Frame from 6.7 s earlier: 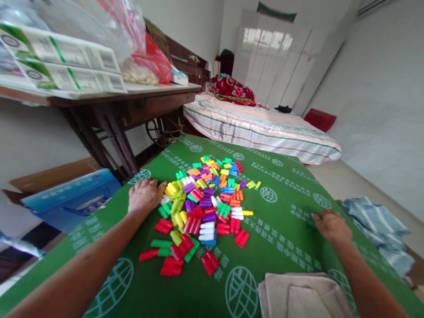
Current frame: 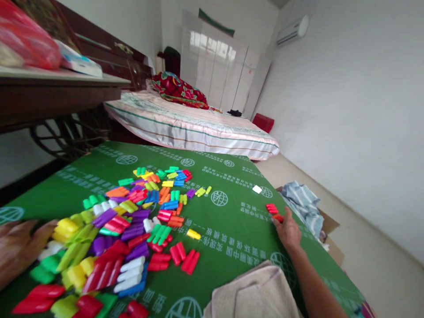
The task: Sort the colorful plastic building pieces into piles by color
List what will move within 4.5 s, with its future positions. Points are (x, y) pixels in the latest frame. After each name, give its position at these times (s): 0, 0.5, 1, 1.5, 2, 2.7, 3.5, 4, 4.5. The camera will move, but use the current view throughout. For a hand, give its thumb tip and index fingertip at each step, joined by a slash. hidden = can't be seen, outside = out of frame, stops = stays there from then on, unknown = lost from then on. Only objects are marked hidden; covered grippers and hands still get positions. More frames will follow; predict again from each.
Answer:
orange building piece: (278, 218) (277, 218) (277, 223) (250, 217) (235, 213) stops
right hand: (276, 217)/(285, 208) (274, 218)/(284, 208) (272, 220)/(282, 212) (246, 218)/(253, 205) (231, 213)/(239, 201) (222, 223)/(222, 216) (221, 225)/(220, 221) stops

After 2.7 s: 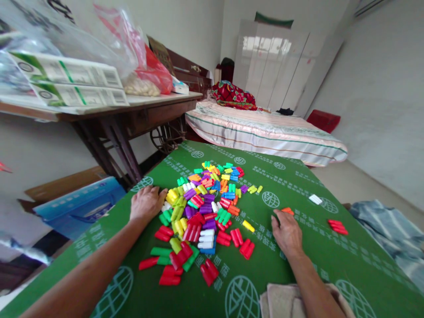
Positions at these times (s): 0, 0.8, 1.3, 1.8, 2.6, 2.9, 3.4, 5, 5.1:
orange building piece: (225, 185) (225, 185) (225, 185) (225, 185) (225, 185) (225, 188) (227, 191) hidden (291, 216)
left hand: (167, 190)/(161, 192) (165, 191)/(161, 192) (168, 190)/(161, 191) (167, 190)/(161, 190) (166, 191)/(159, 190) (165, 191)/(161, 193) (165, 191)/(161, 193) (265, 207)/(266, 211) (271, 204)/(272, 208)
right hand: (274, 217)/(273, 211) (272, 219)/(271, 215) (272, 217)/(269, 214) (272, 217)/(268, 215) (238, 197)/(237, 197) (222, 191)/(221, 189) (225, 196)/(225, 185) unknown

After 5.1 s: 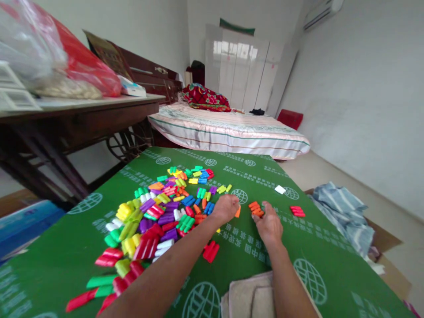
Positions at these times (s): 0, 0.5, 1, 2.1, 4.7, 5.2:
orange building piece: (238, 212) (249, 205) (249, 205) (247, 208) stops
red ridged building piece: (211, 252) (211, 252) (211, 252) (211, 252) (303, 218) (302, 214)
left hand: (237, 205)/(239, 208) (246, 199)/(245, 203) (245, 206)/(246, 209) (210, 301)/(211, 310) (209, 290)/(214, 283) unknown
right hand: (256, 215)/(264, 203) (256, 215)/(261, 204) (256, 214)/(261, 204) (262, 215)/(265, 213) (300, 220)/(309, 212) (297, 218)/(304, 208)

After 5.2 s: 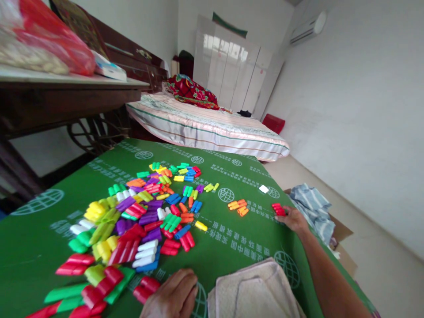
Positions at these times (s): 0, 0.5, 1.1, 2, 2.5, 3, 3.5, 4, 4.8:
red ridged building piece: (187, 241) (187, 241) (187, 241) (224, 238) (267, 210) stops
red ridged building piece: (170, 247) (170, 247) (170, 247) (170, 247) (170, 247) (170, 247) (170, 247) (170, 247) (176, 259)
right hand: (277, 216)/(283, 207) (258, 230)/(260, 222) (191, 258)/(191, 251) (226, 244)/(225, 241) (270, 214)/(267, 211) (272, 211)/(268, 207) (268, 211)/(265, 206) (208, 240)/(204, 236) (178, 266)/(178, 261)

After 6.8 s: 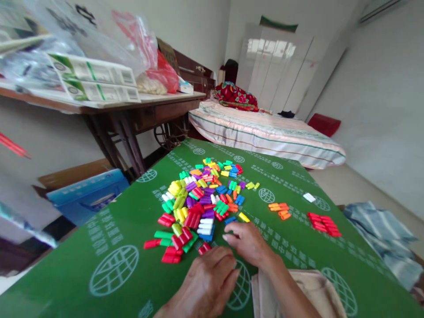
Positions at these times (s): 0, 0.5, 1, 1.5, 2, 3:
red ridged building piece: (205, 249) (211, 254) (219, 232) (275, 183) (279, 186) (279, 185)
left hand: (234, 270)/(237, 272) (199, 262)/(215, 249) (219, 234)/(222, 225) (273, 185)/(270, 185) (276, 189)/(274, 187) (234, 180)/(233, 180)
right hand: (226, 237)/(224, 238) (230, 225)/(229, 229) (232, 219)/(232, 226) (232, 216)/(232, 224) (234, 210)/(234, 223) (233, 219)/(232, 228)

